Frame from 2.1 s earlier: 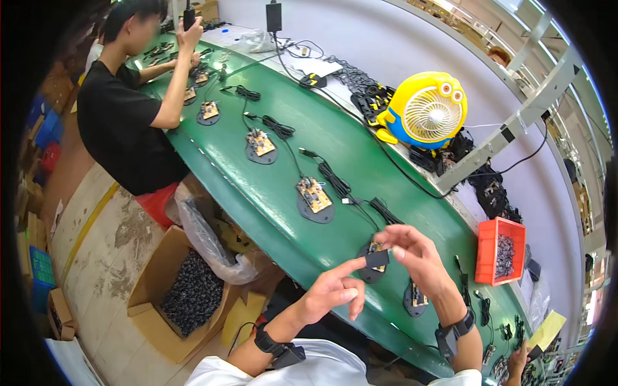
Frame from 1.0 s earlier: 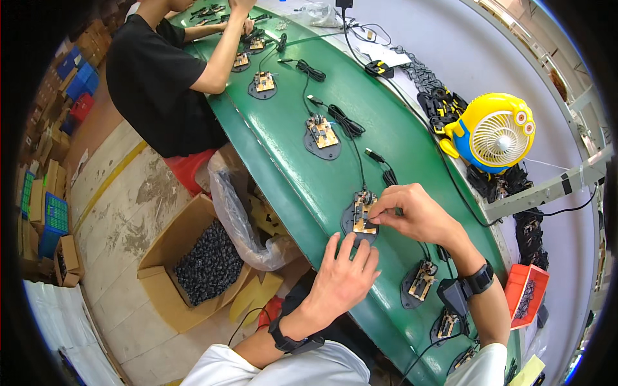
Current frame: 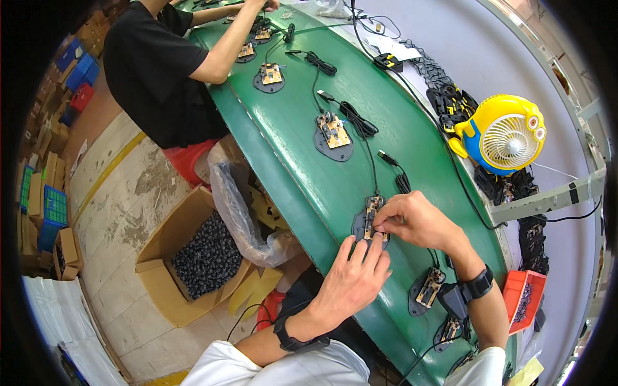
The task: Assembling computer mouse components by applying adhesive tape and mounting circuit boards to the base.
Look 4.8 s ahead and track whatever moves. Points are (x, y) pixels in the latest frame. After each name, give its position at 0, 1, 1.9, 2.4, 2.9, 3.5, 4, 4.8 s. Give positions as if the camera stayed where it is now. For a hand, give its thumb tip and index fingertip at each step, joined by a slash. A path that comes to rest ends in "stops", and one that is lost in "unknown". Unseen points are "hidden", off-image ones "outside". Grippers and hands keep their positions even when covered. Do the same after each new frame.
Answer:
small black tape piece: (379, 230) (383, 232) (386, 235) hidden hidden hidden hidden (406, 254)
wired mouse base with circuit board: (372, 222) (378, 229) (384, 235) (396, 244) (405, 235) (402, 250) stops
wired mouse base with circuit board: (427, 290) (427, 290) (427, 290) (434, 306) (431, 293) (437, 306) stops
left hand: (384, 272)/(379, 256) (380, 281)/(372, 267) (383, 277)/(377, 262) (392, 265)/(399, 236) (398, 255)/(404, 228) (383, 241)/(387, 208) (366, 223)/(362, 191) (358, 247)/(361, 220)
right hand: (385, 229)/(378, 223) (381, 231)/(394, 196) (390, 245)/(403, 203) (424, 227)/(431, 207) (480, 244)/(488, 230) (403, 173)/(406, 159) (523, 259)/(526, 251) (511, 296)/(514, 292)

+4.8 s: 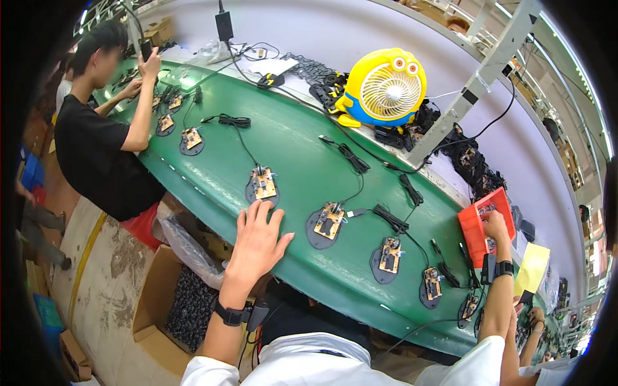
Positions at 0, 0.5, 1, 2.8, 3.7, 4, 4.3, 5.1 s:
red tray of scroll wheels: (486, 225) (484, 226) (468, 163) stops
left hand: (287, 236)/(279, 213) (300, 234)/(296, 216) (316, 230)/(317, 228) (305, 240)/(310, 236) (359, 352)/(366, 348) (370, 337)/(374, 329) (368, 327)/(370, 322) (306, 346)/(307, 341)
right hand: (479, 222)/(481, 218) (482, 219)/(488, 208) (434, 314)/(444, 301) (504, 244)/(497, 244) (466, 354)/(475, 336) (483, 334)/(490, 315) (497, 317)/(501, 299) (509, 346)/(516, 340)

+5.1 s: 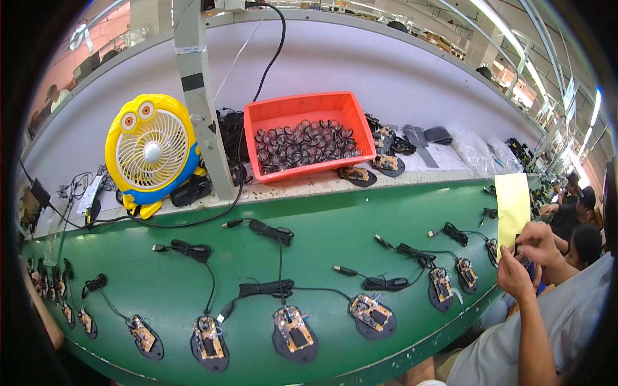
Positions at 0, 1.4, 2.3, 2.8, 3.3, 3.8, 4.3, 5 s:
long black tape strip with yellow backing: hidden outside outside outside outside outside outside (333, 382)
right hand: (509, 264)/(512, 253) (467, 281)/(469, 275) (507, 279)/(503, 258) (516, 269)/(512, 253) (502, 278)/(499, 257) (488, 284)/(488, 271) (371, 367)/(369, 366) (380, 341)/(380, 336)

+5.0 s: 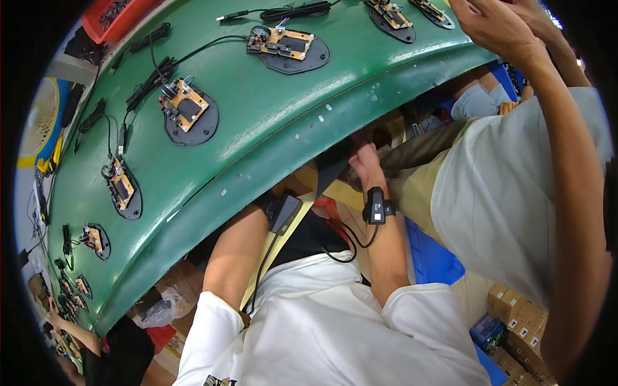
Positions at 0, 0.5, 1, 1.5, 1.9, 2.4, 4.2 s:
long black tape strip with yellow backing: (314, 193) (313, 197) (311, 202) (310, 206) (306, 214) (177, 310) (218, 251)
left hand: (328, 136)/(320, 120) (331, 138)/(325, 123) (323, 143)/(326, 131) (333, 158)/(331, 150) (312, 199)/(310, 192) (158, 313)/(182, 299) unknown
right hand: (354, 129)/(354, 125) (350, 132)/(349, 134) (335, 128)/(336, 121) (349, 128)/(347, 119) (380, 95)/(377, 84) (306, 278)/(259, 231) unknown

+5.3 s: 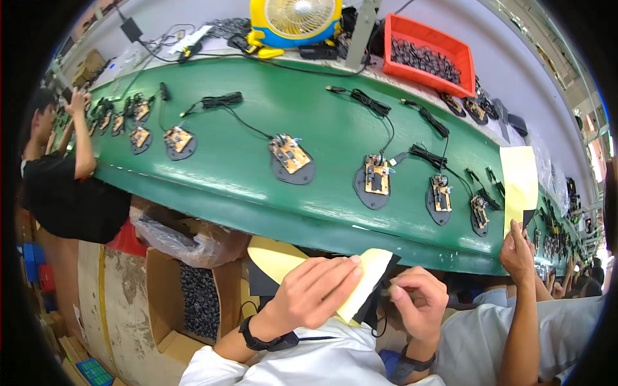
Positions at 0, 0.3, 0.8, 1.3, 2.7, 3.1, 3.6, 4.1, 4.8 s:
wired mouse base with circuit board: (291, 159) (291, 159) (291, 159) (291, 159) (282, 155) (275, 172) stops
long black tape strip with yellow backing: (359, 280) (368, 272) (351, 271) (316, 280) (308, 262) (293, 240) (289, 239) (294, 231) (291, 231)
small black tape piece: hidden (399, 265) (377, 261) (335, 258) hidden (298, 162) (290, 180) stops
left hand: (345, 283)/(357, 266) (348, 284)/(362, 270) (345, 281)/(350, 261) (323, 271)/(323, 255) (310, 243)/(319, 216) (286, 232)/(296, 210) (288, 233)/(294, 210) (286, 231)/(292, 209) (287, 222)/(291, 205)
right hand: (386, 288)/(390, 277) (415, 260)/(394, 265) (379, 264)/(379, 257) (343, 256)/(349, 229) (312, 162)/(301, 108) (303, 155)/(310, 123) (293, 172)/(300, 147) (294, 172)/(300, 148) (294, 176)/(302, 152)

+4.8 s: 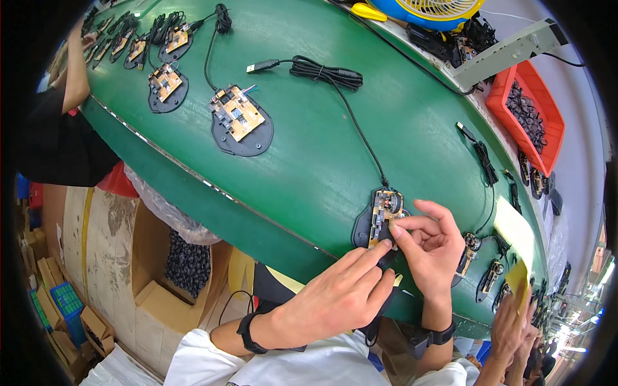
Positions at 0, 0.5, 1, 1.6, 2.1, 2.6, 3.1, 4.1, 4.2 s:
wired mouse base with circuit board: (380, 222) (380, 221) (381, 222) (376, 222) (383, 223) (359, 231) (436, 220) stops
long black tape strip with yellow backing: (379, 304) (378, 301) (378, 303) (368, 300) (366, 303) (331, 319) (343, 331) (349, 306) (348, 304)
small black tape piece: (387, 234) (387, 231) (387, 233) (378, 229) (386, 230) hidden hidden (441, 232) (441, 232)
left hand: (375, 288)/(386, 272) (372, 291)/(382, 274) (369, 290)/(382, 274) (356, 288)/(377, 277) (352, 285)/(372, 275) (308, 304)/(317, 287) (332, 320)/(336, 300) (357, 267)/(356, 282) (354, 258)/(355, 282)
right hand: (394, 229)/(412, 201) (390, 232)/(420, 184) (394, 227)/(420, 187) (387, 224)/(416, 183) (385, 243)/(407, 200) (346, 206)/(372, 188) (395, 264)/(411, 230) (382, 314)/(400, 320) (384, 316)/(404, 324)

